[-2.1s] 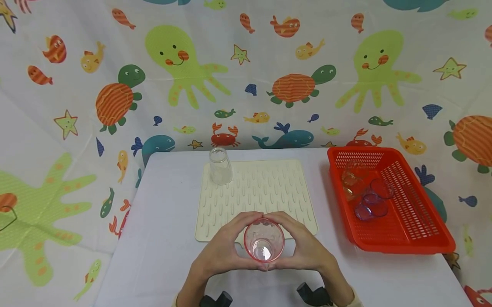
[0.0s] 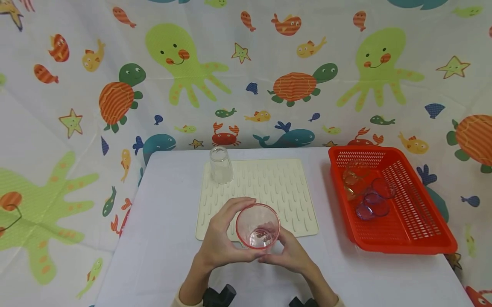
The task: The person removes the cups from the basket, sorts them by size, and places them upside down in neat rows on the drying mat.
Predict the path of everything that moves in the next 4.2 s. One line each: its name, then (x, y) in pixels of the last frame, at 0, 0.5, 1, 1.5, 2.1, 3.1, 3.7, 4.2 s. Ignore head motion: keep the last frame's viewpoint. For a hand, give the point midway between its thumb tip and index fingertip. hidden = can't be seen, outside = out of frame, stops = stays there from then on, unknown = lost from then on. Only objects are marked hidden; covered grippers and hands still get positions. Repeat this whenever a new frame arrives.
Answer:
tall pink transparent cup: (258, 229) (255, 230) (257, 234) (261, 235) (260, 232) (271, 207) (267, 183) (261, 172)
left hand: (256, 225) (243, 228) (230, 236) (232, 244) (234, 244) (219, 235) (199, 236) (200, 236)
right hand: (254, 243) (264, 239) (274, 233) (276, 228) (276, 220) (269, 192) (264, 172) (258, 160)

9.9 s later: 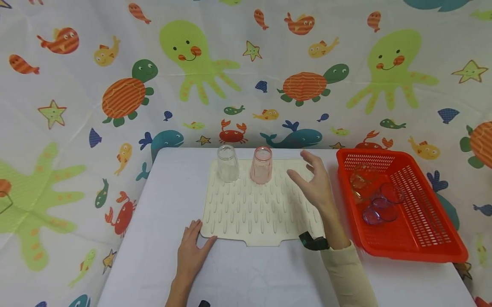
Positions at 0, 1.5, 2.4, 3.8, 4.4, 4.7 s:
right hand: (292, 162) (338, 176) (371, 190) (379, 203) (375, 206) (375, 206)

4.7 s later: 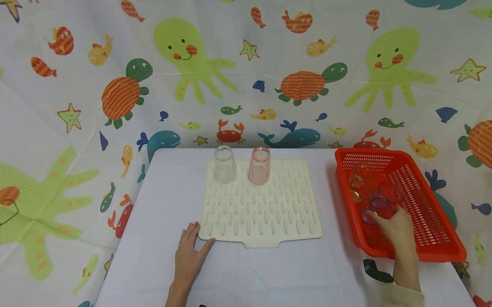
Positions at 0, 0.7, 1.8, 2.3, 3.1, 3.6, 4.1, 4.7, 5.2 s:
short blue transparent cup: (379, 211) (379, 210) (386, 205) (394, 202) (377, 198) (350, 201) (329, 205) (316, 208) (308, 210)
right hand: (374, 207) (376, 209) (389, 204) (394, 199) (375, 196) (349, 201) (325, 206) (311, 211) (303, 212)

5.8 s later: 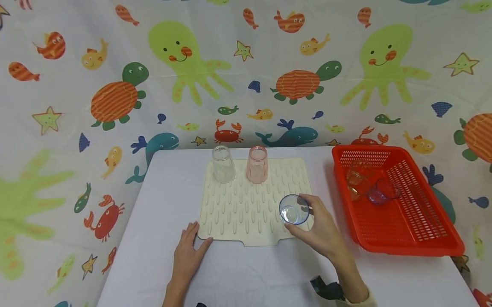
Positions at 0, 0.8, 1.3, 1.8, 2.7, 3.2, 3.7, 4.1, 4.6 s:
short blue transparent cup: (294, 210) (285, 212) (284, 213) (278, 214) (271, 220) (267, 226) (266, 231) stops
right hand: (289, 212) (280, 215) (278, 215) (273, 215) (265, 223) (261, 228) (260, 232) stops

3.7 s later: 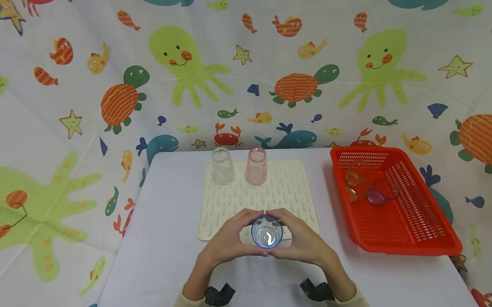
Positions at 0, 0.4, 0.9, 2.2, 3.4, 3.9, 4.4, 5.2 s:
short blue transparent cup: (267, 232) (268, 234) (268, 234) (261, 227) (253, 235) (251, 233) (249, 229) (241, 212)
left hand: (263, 234) (265, 238) (265, 237) (258, 227) (239, 240) (238, 244) (219, 241) (202, 238)
right hand: (261, 233) (261, 235) (263, 235) (254, 232) (257, 234) (256, 231) (252, 226) (239, 208)

